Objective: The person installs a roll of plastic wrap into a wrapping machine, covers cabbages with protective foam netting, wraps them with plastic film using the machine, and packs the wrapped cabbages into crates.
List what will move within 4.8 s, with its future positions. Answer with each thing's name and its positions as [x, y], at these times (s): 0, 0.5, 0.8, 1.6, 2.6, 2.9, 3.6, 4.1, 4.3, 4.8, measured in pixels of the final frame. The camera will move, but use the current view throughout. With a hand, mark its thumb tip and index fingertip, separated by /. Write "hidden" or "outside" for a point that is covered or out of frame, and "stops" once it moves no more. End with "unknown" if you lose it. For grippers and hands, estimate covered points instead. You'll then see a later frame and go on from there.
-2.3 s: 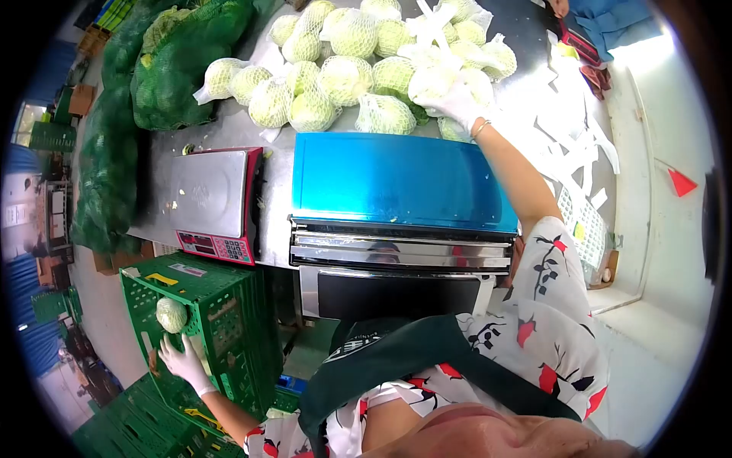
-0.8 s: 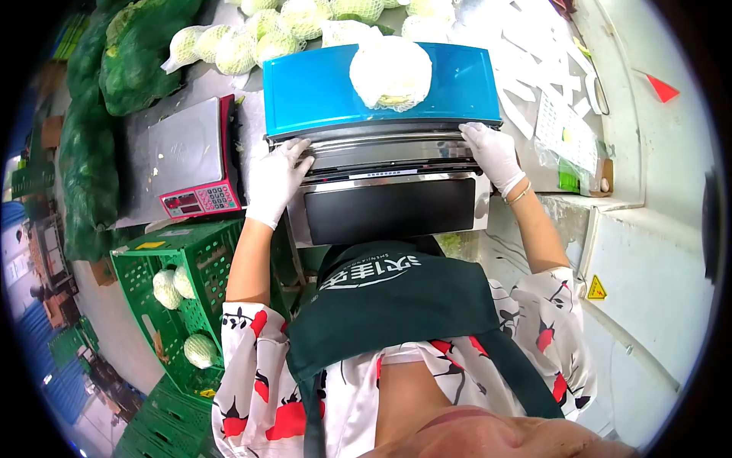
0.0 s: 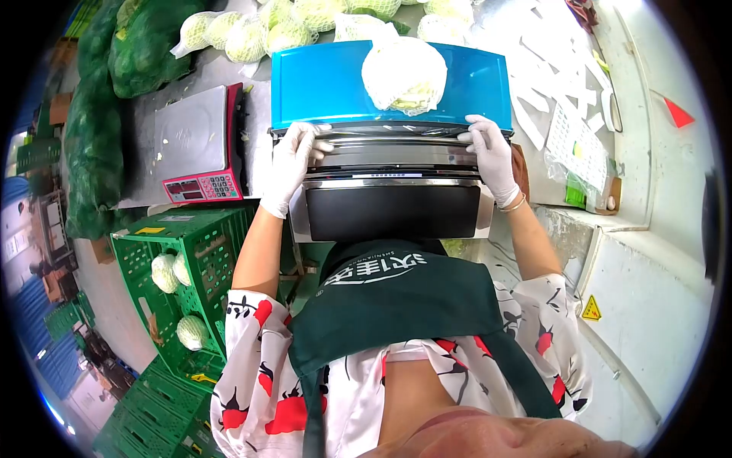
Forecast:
cabbage in white foam net: [404, 76] [404, 76] [402, 63] [387, 232] [389, 253] [377, 274] [163, 313] [185, 302] stops
cabbage in white foam net: [450, 8] [450, 8] [450, 8] [450, 8] [450, 8] [450, 8] [450, 8] [450, 8] [465, 7] [459, 25]
clear plastic wrap film: [395, 140] [403, 128] [402, 120] [387, 192] [389, 155] stops
left hand: [312, 130]/[316, 136] [272, 112]/[271, 79] [394, 103]/[378, 37] [370, 202]/[386, 225] [363, 262]/[364, 255] [361, 210]/[359, 176] [143, 321]/[149, 292] [146, 311]/[141, 310] [136, 292]/[133, 287] [355, 69]/[338, 29]
right hand: [475, 131]/[471, 129] [551, 149]/[549, 136] [417, 103]/[424, 33] [408, 210]/[392, 215] [380, 255]/[377, 250] [359, 247]/[344, 240] [476, 24]/[494, 27] [441, 2]/outside outside [494, 16]/[447, 12]

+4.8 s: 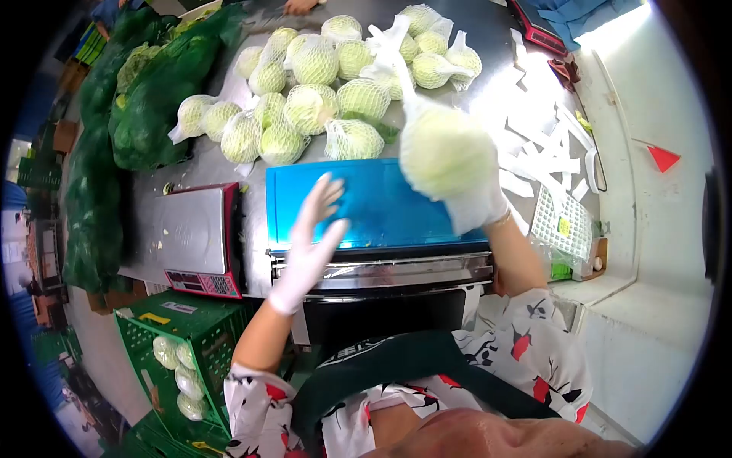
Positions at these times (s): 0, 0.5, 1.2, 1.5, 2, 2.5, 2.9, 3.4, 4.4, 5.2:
cabbage in white foam net: [446, 153] [370, 212] [370, 212] [370, 212] [374, 211] [383, 343] [384, 330] [377, 344] [254, 345] [189, 355]
cabbage in white foam net: [428, 137] [428, 137] [428, 137] [428, 137] [428, 137] [428, 137] [428, 137] [428, 137] [428, 137] [380, 134]
clear plastic wrap film: [389, 273] [389, 273] [376, 279] [363, 309] [378, 259] [375, 312] [377, 312] [308, 289] stops
left hand: [345, 224]/[328, 175] [313, 249]/[284, 215] [315, 291]/[320, 281] [275, 348]/[266, 282] [364, 227]/[354, 179] [367, 327]/[376, 343] [346, 359]/[347, 336] [329, 352]/[337, 360] [211, 352]/[227, 327] [194, 314]/[190, 297]
right hand: [482, 141]/[436, 136] [444, 238]/[472, 220] [452, 276]/[449, 265] [506, 335]/[503, 326] [387, 246]/[384, 191] [407, 338]/[395, 348] [416, 351]/[415, 340] [415, 350]/[417, 350] [435, 147]/[461, 125] [392, 126]/[380, 114]

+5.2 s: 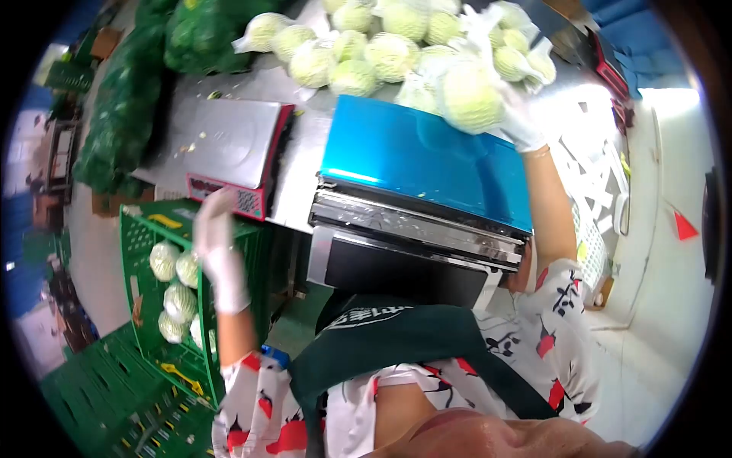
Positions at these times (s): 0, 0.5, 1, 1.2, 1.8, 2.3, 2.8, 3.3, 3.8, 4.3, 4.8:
cabbage in white foam net: [470, 96] [230, 128] [216, 136] [213, 134] [335, 132] [457, 177] [457, 177] [455, 170] [435, 280] [399, 291] [401, 301]
clear plastic wrap film: [416, 228] [416, 228] [416, 228] [416, 228] [416, 228] [416, 228] [429, 236] [441, 210] [430, 240] [407, 265] [417, 224]
left hand: [225, 214]/[226, 194] [295, 264]/[291, 250] [260, 226]/[237, 211] [200, 177]/[198, 179] [315, 148]/[313, 130] [341, 195]/[331, 167] [368, 233]/[377, 219] [429, 203]/[441, 121] [420, 296]/[415, 261] [381, 287]/[385, 291] [346, 287]/[355, 288]
right hand: [484, 93]/[474, 79] [216, 154]/[227, 98] [217, 116]/[245, 76] [213, 112]/[239, 96] [339, 130]/[340, 108] [505, 214]/[534, 201] [495, 255]/[492, 243] [472, 208]/[497, 141] [443, 299]/[450, 266] [426, 299]/[404, 299] [451, 308]/[444, 323]

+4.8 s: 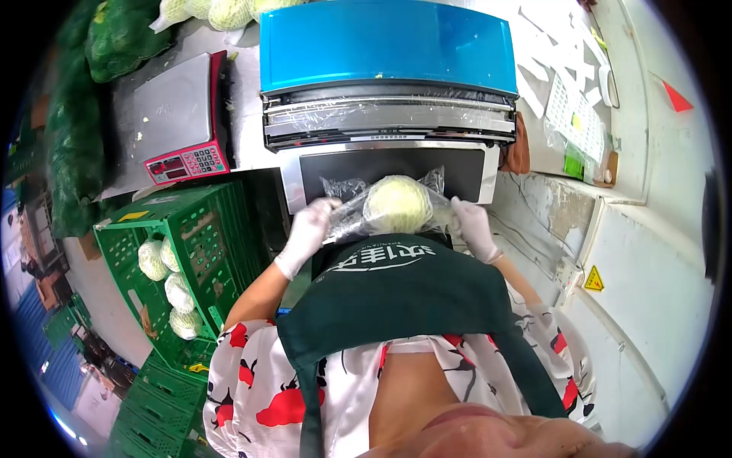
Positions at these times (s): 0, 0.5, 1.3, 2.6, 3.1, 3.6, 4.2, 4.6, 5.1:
cabbage in white foam net: [397, 206] [401, 234] [148, 306] [201, 311] stops
cabbage in white foam net: outside outside outside [405, 44] [398, 40] [398, 40] [413, 131] [384, 202] [386, 211]
clear plastic wrap film: [389, 118] [389, 118] [389, 118] [389, 118] [385, 112] [384, 54] [392, 104] [384, 160] [379, 114]
left hand: [329, 205]/[340, 204] [365, 167]/[375, 156] [122, 327]/[125, 306] [386, 67]/[346, 18] [312, 114]/[290, 84] [313, 81]/outside [397, 136]/[379, 99] [363, 181]/[377, 197] [319, 213]/[331, 214]
right hand: [454, 199]/[451, 218] [383, 203]/[366, 205] outside [456, 29]/[440, 35] [465, 106]/[479, 96] [547, 120]/[536, 64] [445, 137]/[432, 110] [412, 186]/[393, 199] [450, 208]/[450, 223]

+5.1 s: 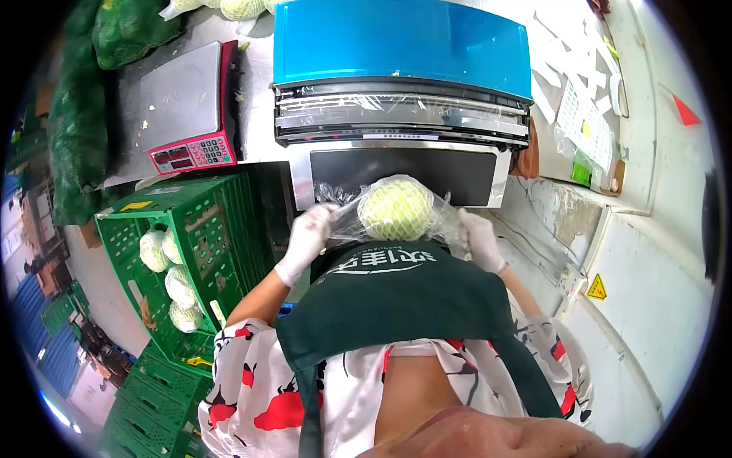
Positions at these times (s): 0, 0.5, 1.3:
cabbage in white foam net: [396, 210] [404, 241] [155, 303]
left hand: [328, 210]/[340, 210] [377, 165]/[366, 135] [131, 324]/[136, 307]
right hand: [461, 210]/[460, 225] [387, 207]/[363, 208] outside

